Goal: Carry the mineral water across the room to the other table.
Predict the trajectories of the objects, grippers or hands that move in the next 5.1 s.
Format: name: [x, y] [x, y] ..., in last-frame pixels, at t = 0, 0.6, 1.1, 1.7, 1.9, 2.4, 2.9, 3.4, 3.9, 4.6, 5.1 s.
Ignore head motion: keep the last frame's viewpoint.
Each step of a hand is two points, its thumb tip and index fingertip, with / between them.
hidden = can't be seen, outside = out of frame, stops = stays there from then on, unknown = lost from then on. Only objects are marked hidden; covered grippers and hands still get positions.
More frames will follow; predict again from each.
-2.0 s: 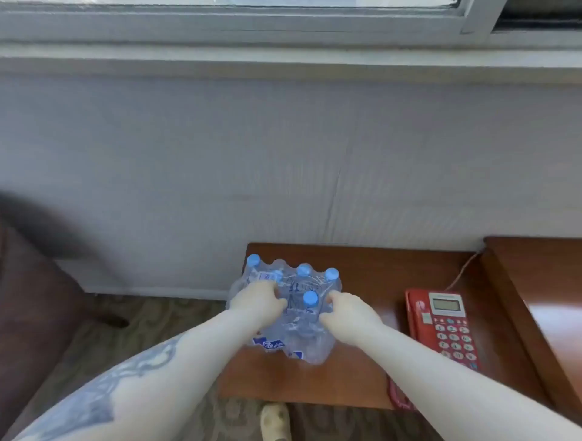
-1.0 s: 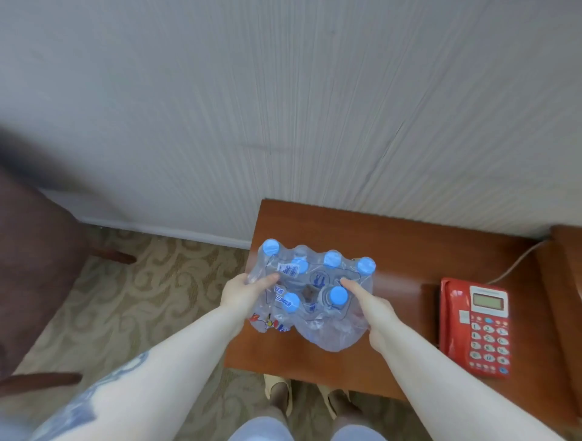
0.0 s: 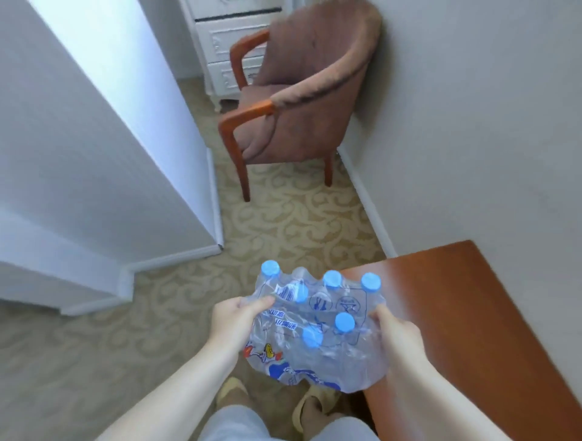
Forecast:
plastic-wrapped pack of water bottles: [315, 329] outside hidden hidden hidden hidden outside outside outside outside outside
water bottle with blue cap: [311, 347] outside outside outside outside outside outside outside outside outside outside
water bottle with blue cap: [341, 336] outside outside outside outside outside outside outside outside outside outside
left hand: [276, 299]/[256, 310] outside outside unknown
right hand: [373, 310]/[368, 325] outside outside outside outside outside outside outside outside outside outside

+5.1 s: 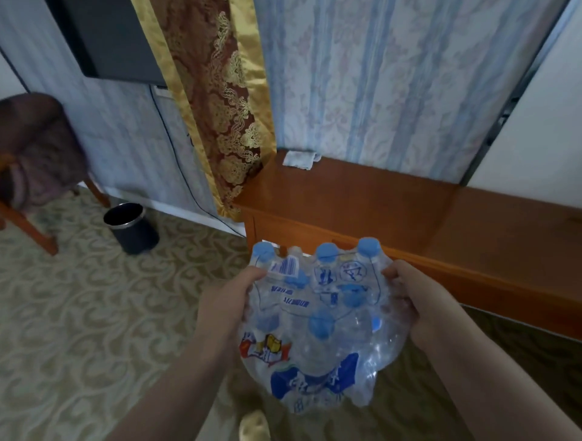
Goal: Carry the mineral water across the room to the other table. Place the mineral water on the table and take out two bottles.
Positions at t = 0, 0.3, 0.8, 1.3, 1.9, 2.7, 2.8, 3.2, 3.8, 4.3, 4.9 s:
plastic-wrapped pack of water bottles: [320, 326] [269, 176] [297, 106] [288, 91] [285, 96] [288, 108] stops
water bottle with blue cap: [318, 350] [280, 240] [300, 163] [293, 140] [294, 141] [286, 148] [286, 148] [286, 148] [286, 147] [284, 109] [288, 63]
water bottle with blue cap: [349, 323] [302, 221] [317, 148] [307, 128] [304, 129] [305, 141] [305, 141] [305, 141] [301, 143] [301, 96] [305, 46]
left hand: [265, 270]/[261, 296] [255, 187]/[241, 203] [281, 130]/[281, 142] [280, 114]/[277, 122] [280, 117]/[277, 130] [277, 123]/[265, 123] [283, 116]/[282, 108] [293, 130]/[289, 135] [293, 139]/[286, 131] [294, 93]/[284, 91] [298, 38]/[287, 39]
right hand: [378, 275]/[389, 280] [339, 215]/[343, 218] [339, 149]/[346, 147] [330, 132]/[333, 127] [325, 129]/[326, 132] [327, 137]/[341, 138] [323, 120]/[328, 115] [304, 130]/[310, 130] [299, 139]/[308, 135] [301, 91]/[312, 86] [307, 32]/[320, 32]

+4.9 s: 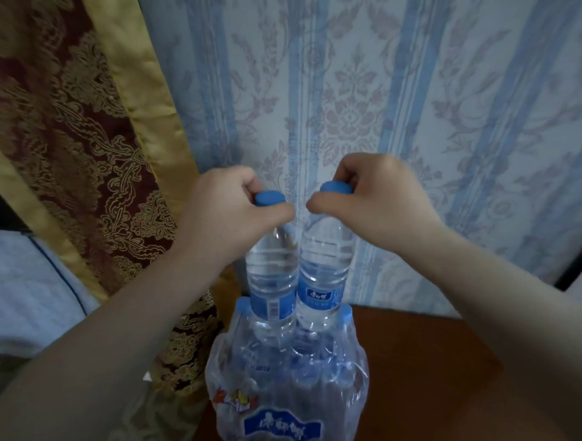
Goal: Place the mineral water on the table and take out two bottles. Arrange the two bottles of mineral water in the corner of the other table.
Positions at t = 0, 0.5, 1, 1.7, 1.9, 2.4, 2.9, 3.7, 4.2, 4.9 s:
water bottle with blue cap: [272, 271] [362, 238] outside hidden hidden hidden hidden outside outside outside
water bottle with blue cap: [325, 260] [421, 248] outside hidden hidden hidden hidden hidden outside outside
left hand: [289, 210]/[261, 210] [409, 189]/[375, 177] outside unknown
right hand: [310, 204]/[340, 200] [424, 183]/[462, 190] unknown

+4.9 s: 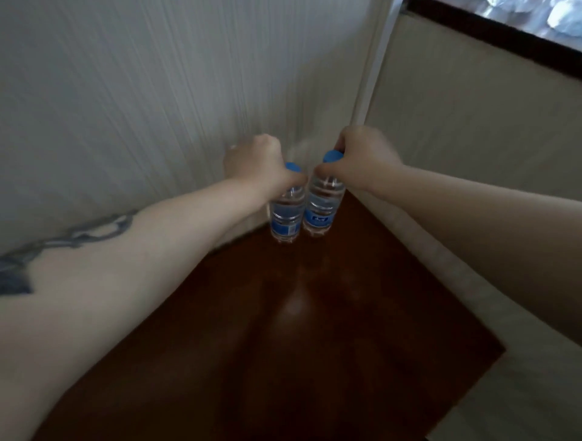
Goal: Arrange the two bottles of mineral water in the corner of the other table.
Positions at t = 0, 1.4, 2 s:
water bottle with blue cap: [287, 207] [277, 204] [277, 201]
water bottle with blue cap: [324, 197] [307, 193] [306, 192]
left hand: [309, 178]/[278, 173] [283, 172]/[280, 153] [282, 176]/[278, 149]
right hand: [314, 170]/[336, 161] [294, 169]/[309, 147] [293, 169]/[306, 148]

